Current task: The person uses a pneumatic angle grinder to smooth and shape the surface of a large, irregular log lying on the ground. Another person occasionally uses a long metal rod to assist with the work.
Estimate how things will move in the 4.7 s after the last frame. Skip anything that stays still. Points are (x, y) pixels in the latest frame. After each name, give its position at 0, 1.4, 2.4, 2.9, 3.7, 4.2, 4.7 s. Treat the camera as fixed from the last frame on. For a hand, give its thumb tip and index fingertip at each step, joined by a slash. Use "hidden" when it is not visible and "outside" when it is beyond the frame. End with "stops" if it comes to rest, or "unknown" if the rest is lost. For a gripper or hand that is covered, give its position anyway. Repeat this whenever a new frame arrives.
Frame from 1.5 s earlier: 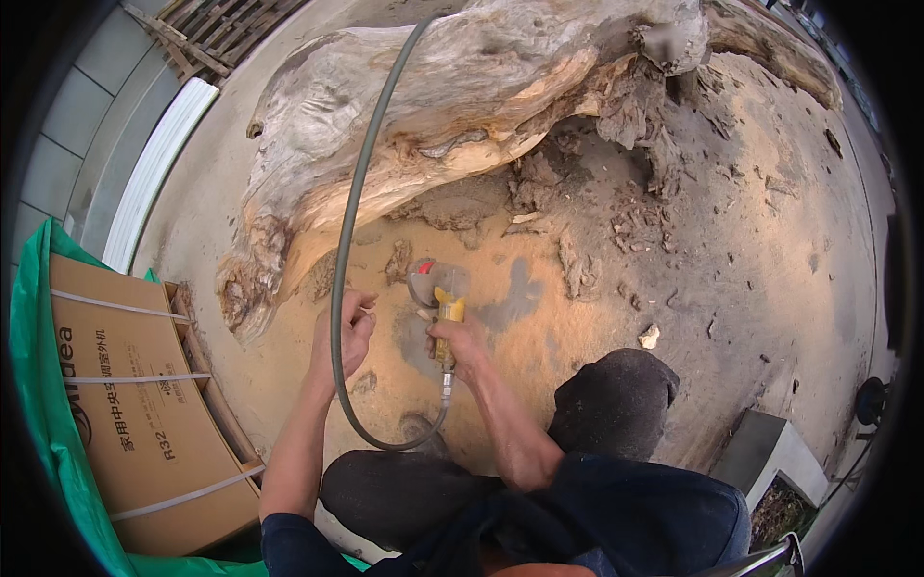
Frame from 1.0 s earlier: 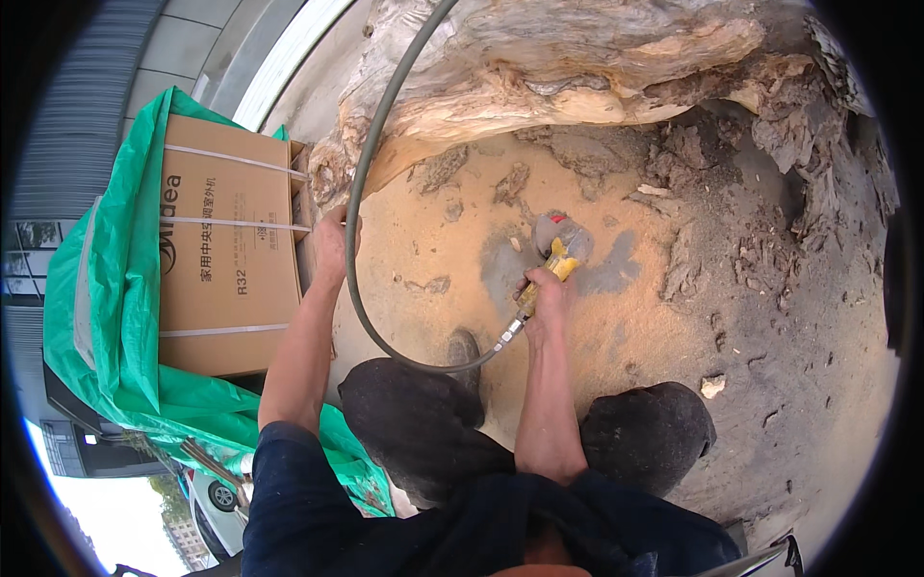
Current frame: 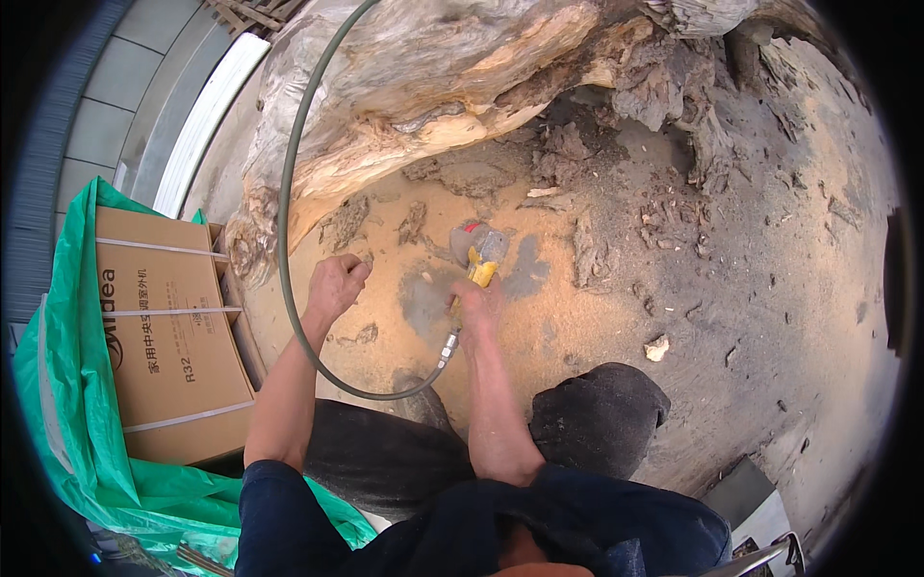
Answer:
yellow and grey pneumatic angle grinder with red hub: (481, 255) (550, 196) (609, 114) (619, 106) (593, 159) (642, 147) (627, 135)
left hand: (367, 276)/(360, 267) (574, 234)/(577, 223) (630, 154)/(621, 148) (637, 145)/(615, 143) (601, 193)/(613, 188) (649, 185)/(678, 187) (650, 168)/(663, 168)
right hand: (456, 284)/(468, 269) (549, 238)/(561, 220) (599, 160)/(613, 152) (601, 149)/(613, 141) (593, 197)/(605, 193) (640, 191)/(667, 197) (640, 178)/(657, 176)

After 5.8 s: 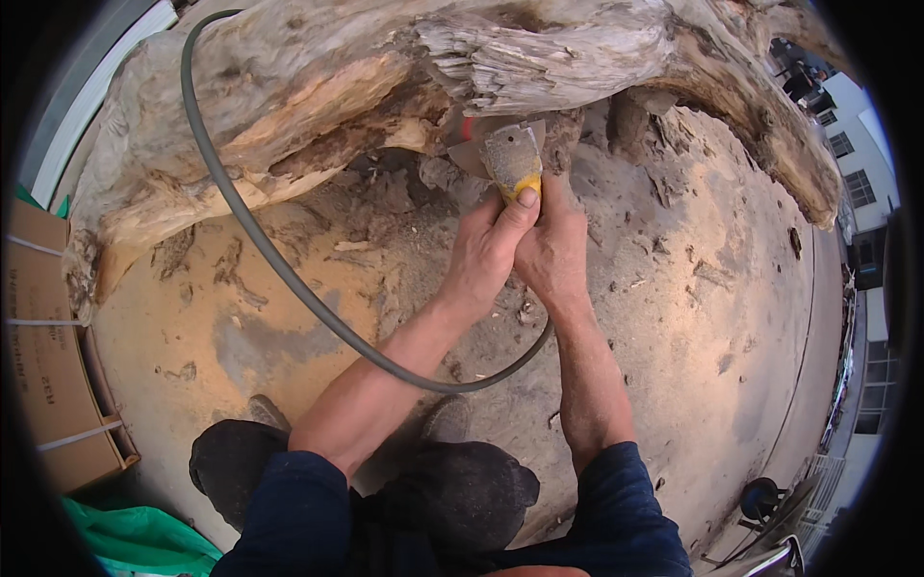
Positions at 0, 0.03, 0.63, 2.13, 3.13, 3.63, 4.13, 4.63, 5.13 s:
yellow and grey pneumatic angle grinder with red hub: (510, 156) (513, 153) (509, 136) (465, 169) (462, 169) (414, 188) (410, 193) (401, 199) (400, 191)
left hand: (532, 190)/(543, 194) (534, 187)/(545, 192) (531, 180)/(545, 190) (478, 211)/(499, 211) (483, 209)/(505, 211) (439, 231)/(458, 230) (432, 232)/(453, 229) (416, 242)/(439, 235) (414, 236)/(438, 229)
right hand: (515, 191)/(531, 191) (516, 189)/(532, 190) (511, 187)/(531, 182) (466, 215)/(488, 206) (473, 216)/(493, 208) (429, 243)/(449, 219) (425, 237)/(444, 223) (409, 243)/(429, 227) (407, 238)/(427, 221)

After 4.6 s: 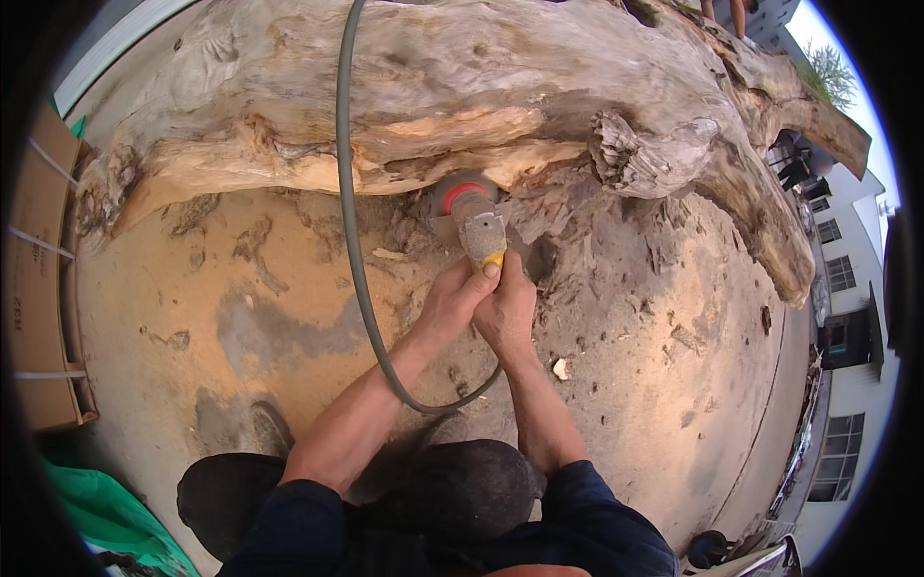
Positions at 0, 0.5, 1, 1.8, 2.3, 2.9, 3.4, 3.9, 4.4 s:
yellow and grey pneumatic angle grinder with red hub: (478, 224) (483, 217) (462, 215) (426, 222) (460, 215) (469, 226) (501, 214) (557, 201) (555, 205)
left hand: (495, 263)/(501, 262) (499, 258)/(505, 257) (479, 256)/(484, 260) (452, 266)/(459, 263) (481, 257)/(482, 256) (486, 259)/(496, 263) (520, 258)/(528, 258) (568, 247)/(571, 243) (569, 248)/(567, 235)
right hand: (475, 263)/(492, 254) (479, 259)/(496, 248) (460, 260)/(476, 243) (431, 267)/(448, 247) (457, 257)/(473, 247) (469, 263)/(486, 253) (495, 259)/(518, 247) (543, 245)/(559, 240) (535, 241)/(559, 239)

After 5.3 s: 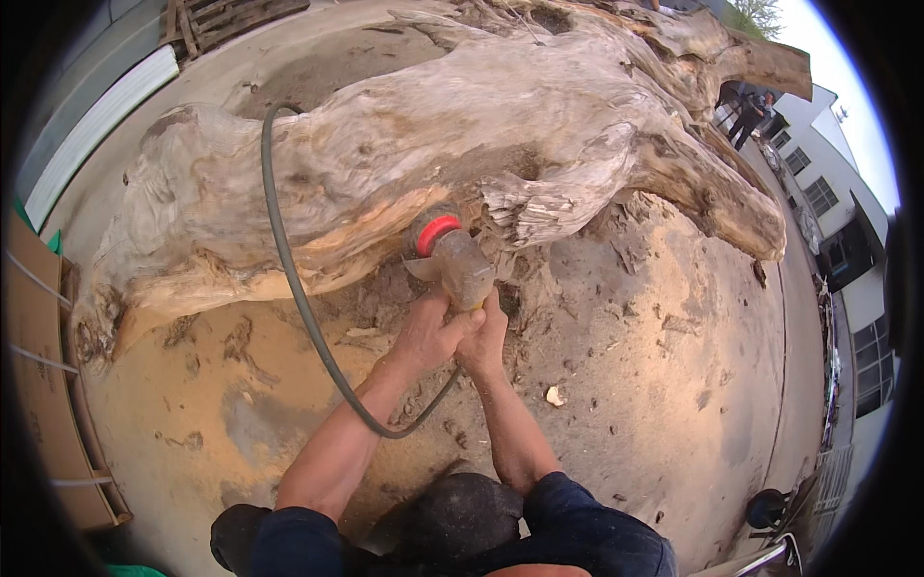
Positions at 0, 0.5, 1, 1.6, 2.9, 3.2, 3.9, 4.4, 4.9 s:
yellow and grey pneumatic angle grinder with red hub: (458, 264) (477, 237) (423, 259) (450, 243) (462, 254) (413, 282) (410, 287) (388, 292) (424, 271)
left hand: (484, 313)/(474, 280) (492, 294)/(477, 266) (457, 311)/(446, 284) (470, 298)/(451, 275) (485, 300)/(476, 289) (446, 327)/(445, 307) (445, 333)/(448, 307) (414, 342)/(422, 316) (445, 320)/(453, 304)
right hand: (448, 301)/(471, 278) (460, 282)/(476, 258) (423, 307)/(442, 284) (432, 290)/(450, 265) (456, 296)/(472, 288) (426, 321)/(440, 304) (426, 328)/(441, 304) (397, 342)/(413, 307) (430, 318)/(447, 303)

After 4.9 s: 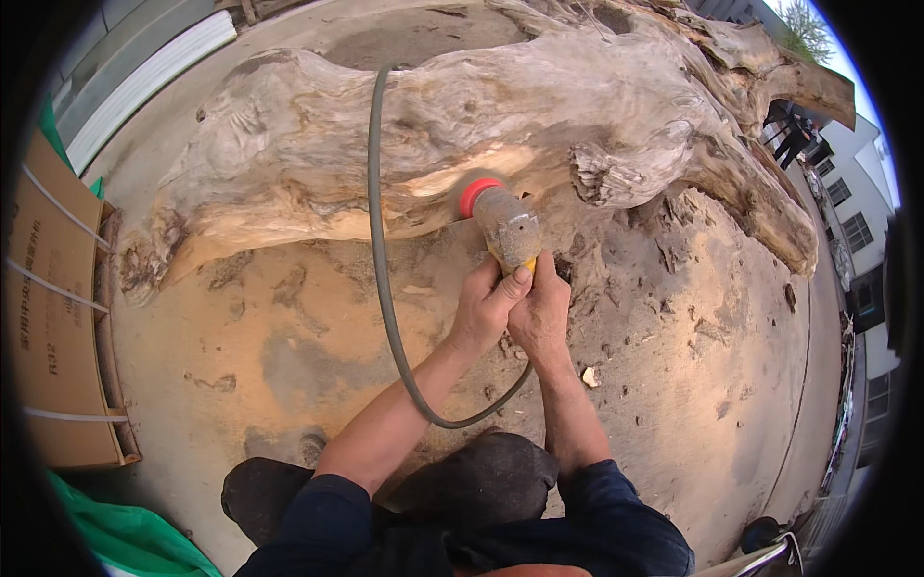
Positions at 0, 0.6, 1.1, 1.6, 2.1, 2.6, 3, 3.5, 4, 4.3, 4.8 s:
yellow and grey pneumatic angle grinder with red hub: (504, 226) (541, 211) (519, 223) (525, 222) (508, 227) (515, 215) (489, 223) (492, 224) (497, 220) (533, 199) (447, 234)
left hand: (523, 270)/(525, 260) (555, 254)/(552, 248) (537, 266)/(534, 258) (544, 265)/(539, 256) (529, 270)/(518, 255) (527, 263)/(511, 244) (511, 268)/(496, 249) (511, 271)/(496, 251) (517, 264)/(505, 243) (543, 249)/(525, 234) (472, 283)/(465, 262)
right hand: (505, 270)/(519, 259) (530, 253)/(548, 250) (515, 265)/(532, 259) (519, 263)/(535, 256) (502, 266)/(516, 253) (499, 253)/(513, 239) (479, 258)/(492, 242) (481, 262)/(492, 248) (491, 254)/(504, 237) (516, 239)/(527, 226) (441, 275)/(458, 251)

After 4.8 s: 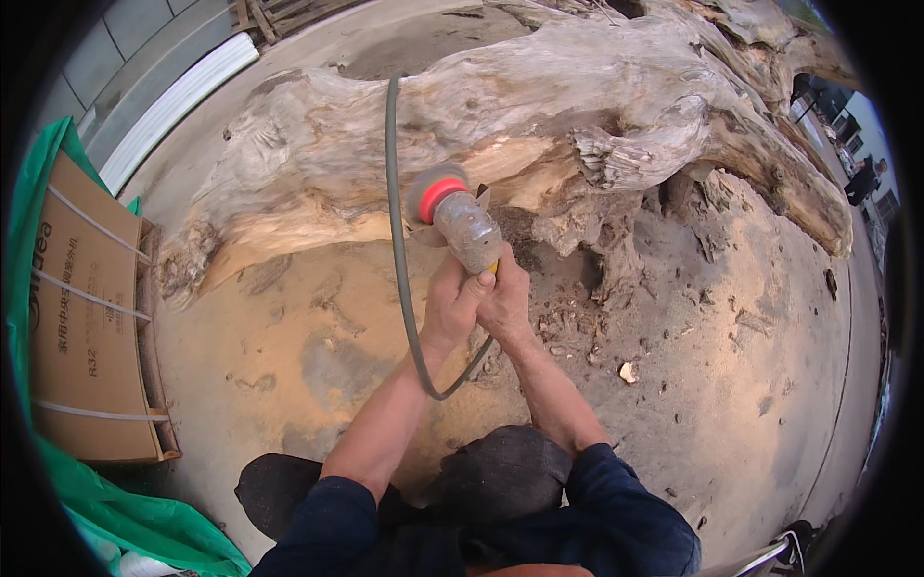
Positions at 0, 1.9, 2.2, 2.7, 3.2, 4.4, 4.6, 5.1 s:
yellow and grey pneumatic angle grinder with red hub: (465, 229) (516, 231) (472, 245) (483, 243) (487, 250) (458, 242) (456, 267) (474, 255)
left hand: (488, 276)/(485, 257) (539, 269)/(531, 259) (505, 277)/(505, 268) (514, 276)/(513, 269) (518, 280)/(518, 273) (492, 277)/(491, 267) (483, 296)/(489, 287) (503, 291)/(503, 280)
right hand: (461, 270)/(478, 246) (515, 271)/(528, 261) (486, 279)/(500, 272) (493, 279)/(507, 266) (502, 280)/(514, 271) (469, 279)/(482, 263) (475, 298)/(485, 285) (487, 290)/(498, 276)

